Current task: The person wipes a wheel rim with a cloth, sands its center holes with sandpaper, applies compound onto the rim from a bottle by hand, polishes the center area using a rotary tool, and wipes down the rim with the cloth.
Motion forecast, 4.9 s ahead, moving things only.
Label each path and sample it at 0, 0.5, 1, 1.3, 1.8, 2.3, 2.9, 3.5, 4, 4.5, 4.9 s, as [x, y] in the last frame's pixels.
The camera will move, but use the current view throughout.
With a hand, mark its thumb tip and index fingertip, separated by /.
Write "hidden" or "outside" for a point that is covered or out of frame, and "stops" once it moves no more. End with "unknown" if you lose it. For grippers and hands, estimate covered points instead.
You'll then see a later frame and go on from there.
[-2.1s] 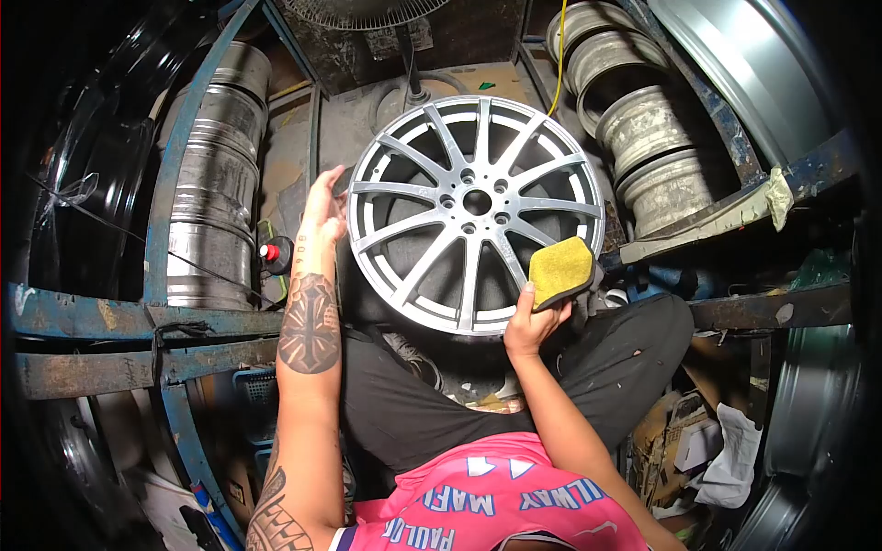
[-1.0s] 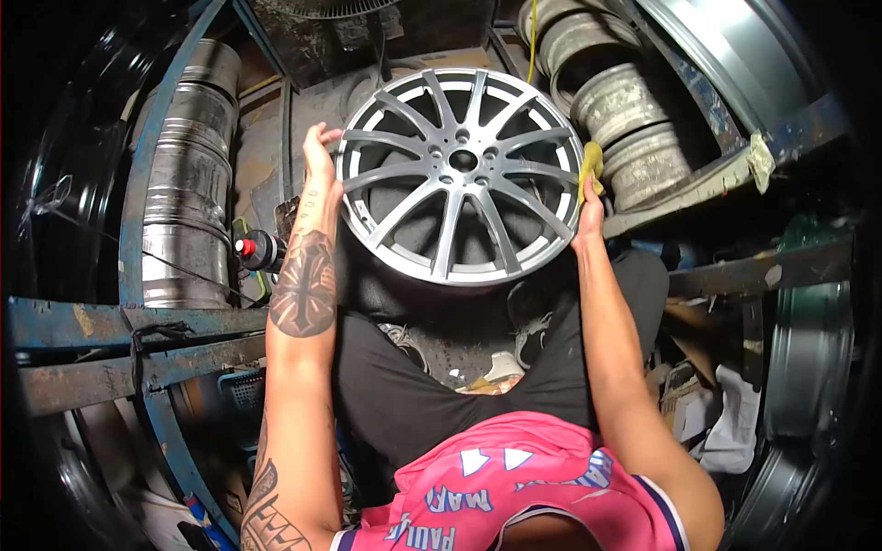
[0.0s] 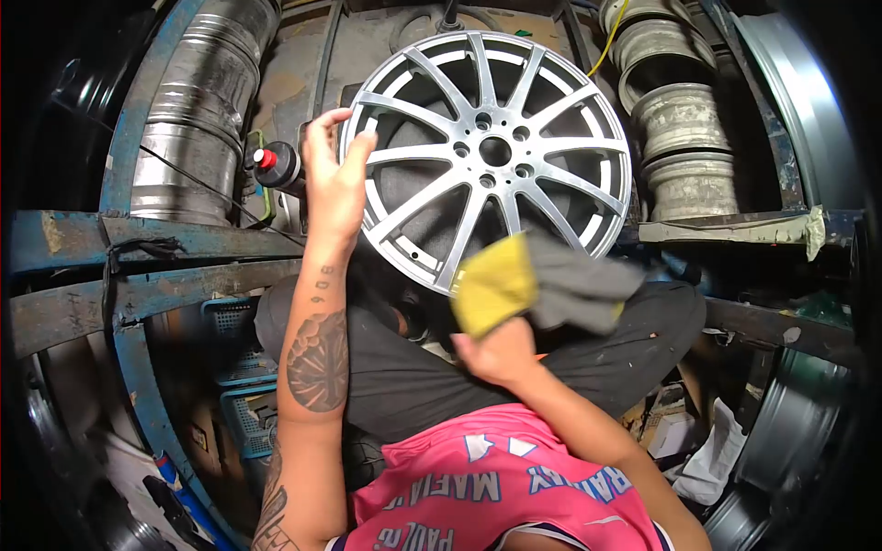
yellow and grey microfiber cloth: [531, 284] [519, 264] [474, 212] [492, 194] [480, 169] [557, 186] [507, 169] [577, 207] [511, 229] [593, 158] [489, 235]
left hand: [366, 132]/[350, 113] [270, 166]/[280, 148] [290, 157]/[292, 147] [351, 142]/[303, 116] [392, 149]/[354, 111] [344, 149]/[321, 128] [378, 153]/[351, 123] [392, 135]/[370, 109] [362, 144]/[343, 125] [347, 156]/[328, 135] [386, 138]/[370, 116]
right hand: [459, 341]/[465, 296] [466, 315]/[474, 274] [410, 259]/[427, 239] [449, 237]/[459, 201] [436, 206]/[455, 201] [521, 210]/[536, 203] [470, 199]/[480, 182] [598, 188]/[581, 180] [499, 297]/[502, 274] [620, 156]/[614, 150] [467, 324]/[471, 279]

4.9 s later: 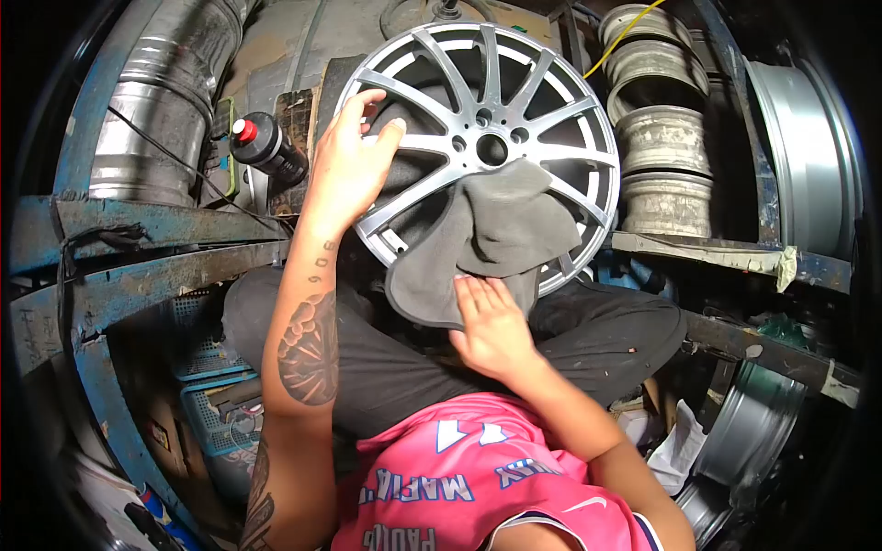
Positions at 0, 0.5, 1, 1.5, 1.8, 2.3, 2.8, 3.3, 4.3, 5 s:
yellow and grey microfiber cloth: [485, 237] [506, 218] [568, 256] [484, 238] [521, 252] [648, 357] [510, 276] [528, 275] [521, 295] [538, 220]
left hand: [399, 125]/[380, 97] [400, 132]/[381, 102] [395, 137]/[377, 105] [388, 140]/[372, 109] [359, 122]/[348, 99] [388, 139]/[387, 119] [385, 126]/[382, 112] [392, 127]/[393, 110] [380, 130]/[379, 113] [384, 126]/[382, 107]
right hand: [456, 326]/[464, 281] [489, 245]/[465, 243] [615, 303]/[587, 279] [435, 347]/[421, 291] [576, 300]/[563, 285] [714, 370]/[704, 328] [432, 307]/[463, 306] [466, 313]/[492, 309] [478, 314]/[483, 288] [473, 200]/[488, 179]

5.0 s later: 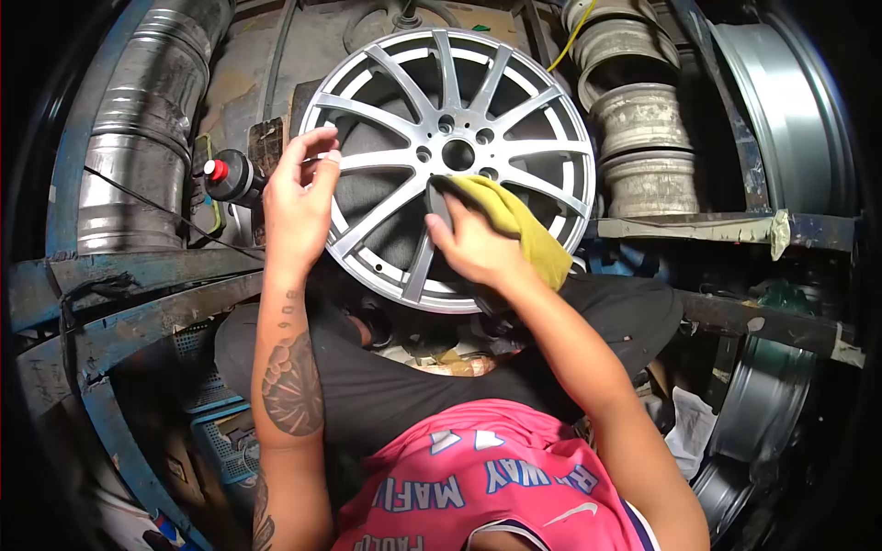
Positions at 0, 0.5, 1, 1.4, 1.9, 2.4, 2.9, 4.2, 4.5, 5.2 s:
yellow and grey microfiber cloth: [510, 220] [503, 210] [522, 216] [520, 214] [529, 210] [522, 208] [517, 208] [513, 250] [522, 272] [537, 273]
left hand: [336, 152]/[333, 132] [338, 155]/[339, 139] [359, 150]/[358, 132] [467, 223]/[463, 198] [491, 321]/[481, 304] [476, 306]/[454, 310] [464, 298]/[439, 309] [475, 344]/[456, 335] [450, 320]/[436, 315] [463, 307]/[454, 311]
right hand: [440, 209]/[456, 185] [484, 186]/[471, 166] [539, 200]/[545, 202] [512, 171]/[530, 181] [496, 200]/[494, 170] [448, 203]/[454, 183] [419, 192]/[440, 183] [496, 226]/[501, 223] [545, 265]/[552, 262] [539, 276]/[544, 276]

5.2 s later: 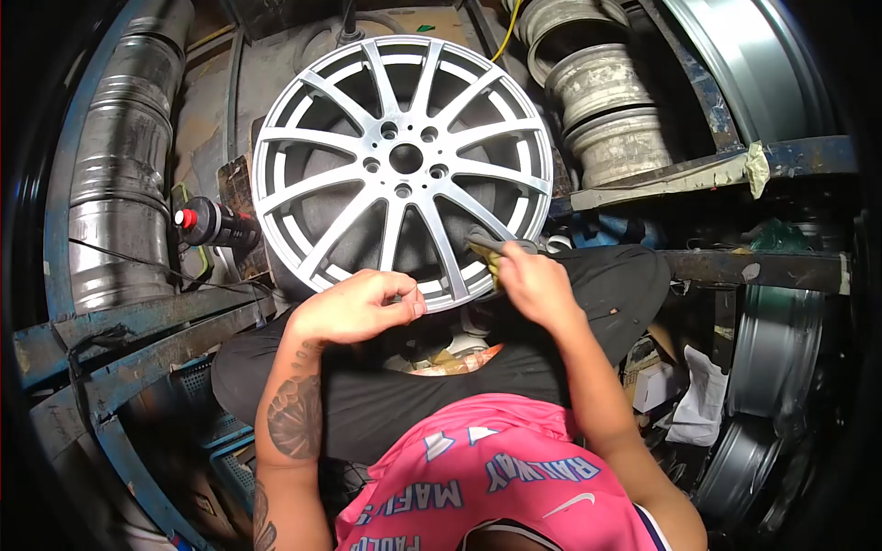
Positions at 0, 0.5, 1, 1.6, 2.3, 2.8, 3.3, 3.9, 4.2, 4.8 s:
yellow and grey microfiber cloth: [502, 259] [502, 289] [482, 288] [433, 278] [506, 244] [498, 248] [538, 231] [519, 230] [457, 279] [443, 227]
left hand: [419, 307]/[415, 311] [405, 273]/[403, 284] [394, 251]/[397, 251] [360, 223]/[382, 229] [303, 194]/[320, 188] [280, 199]/[296, 183] [231, 211]/[234, 198] [292, 191]/[304, 186] [286, 127]/[288, 126] [273, 169]/[277, 157]
right hand: [502, 262]/[510, 261] [525, 292]/[516, 278] [492, 307]/[491, 300] [416, 315]/[425, 304] [483, 263]/[491, 257] [486, 264]/[497, 255] [578, 205]/[560, 204] [484, 192]/[484, 194] [454, 239]/[457, 232] [395, 198]/[390, 165]

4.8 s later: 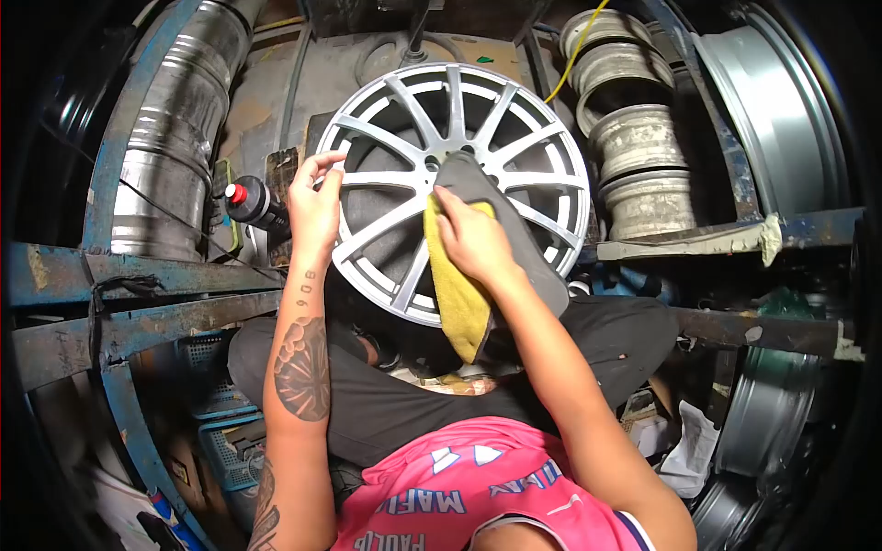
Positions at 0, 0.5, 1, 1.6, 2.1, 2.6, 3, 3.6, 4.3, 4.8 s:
yellow and grey microfiber cloth: [482, 255] [484, 251] [479, 276] [537, 299] [511, 291] [579, 267] [555, 230] [527, 276] [493, 248] [504, 262]
left hand: [338, 168]/[343, 157] [333, 160]/[344, 153] [336, 180]/[348, 174] [280, 175]/[292, 166] [291, 179]/[303, 170] [305, 180]/[305, 163] [365, 245]/[332, 206] [358, 180]/[352, 175] [352, 187]/[344, 168] [351, 187]/[353, 172]
right hand: [444, 219]/[444, 188] [455, 226]/[441, 199] [438, 311]/[448, 284] [523, 336]/[525, 312] [476, 333]/[493, 310] [649, 259]/[639, 235] [543, 208]/[553, 204] [539, 236]/[537, 237] [474, 245]/[480, 227] [448, 259]/[465, 232]

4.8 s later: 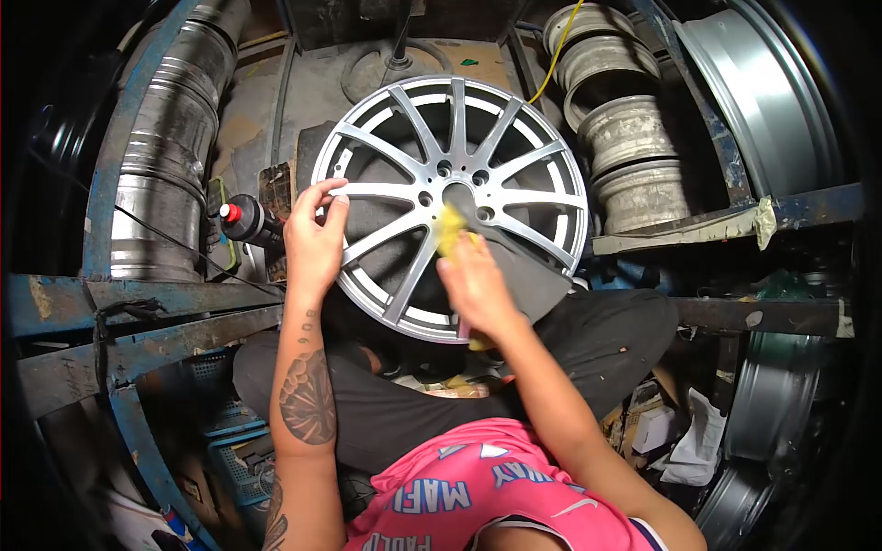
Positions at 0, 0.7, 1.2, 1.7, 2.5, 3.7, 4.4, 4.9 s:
yellow and grey microfiber cloth: [499, 264] [473, 271] [496, 297] [516, 296] [548, 288] [527, 349] [461, 350] [503, 358]
left hand: [342, 201]/[343, 186] [316, 183]/[326, 178] [446, 335]/[445, 336] [469, 348]/[466, 325] [516, 322]/[525, 293] [501, 421]/[521, 415] [458, 441]/[470, 446] [473, 456]/[497, 451]
right hand: [443, 265]/[459, 237] [441, 309]/[440, 275] [526, 302]/[513, 293] [488, 330]/[489, 327] [551, 287]/[565, 263] [503, 337]/[505, 312] [421, 347]/[411, 313] [554, 368]/[565, 303]

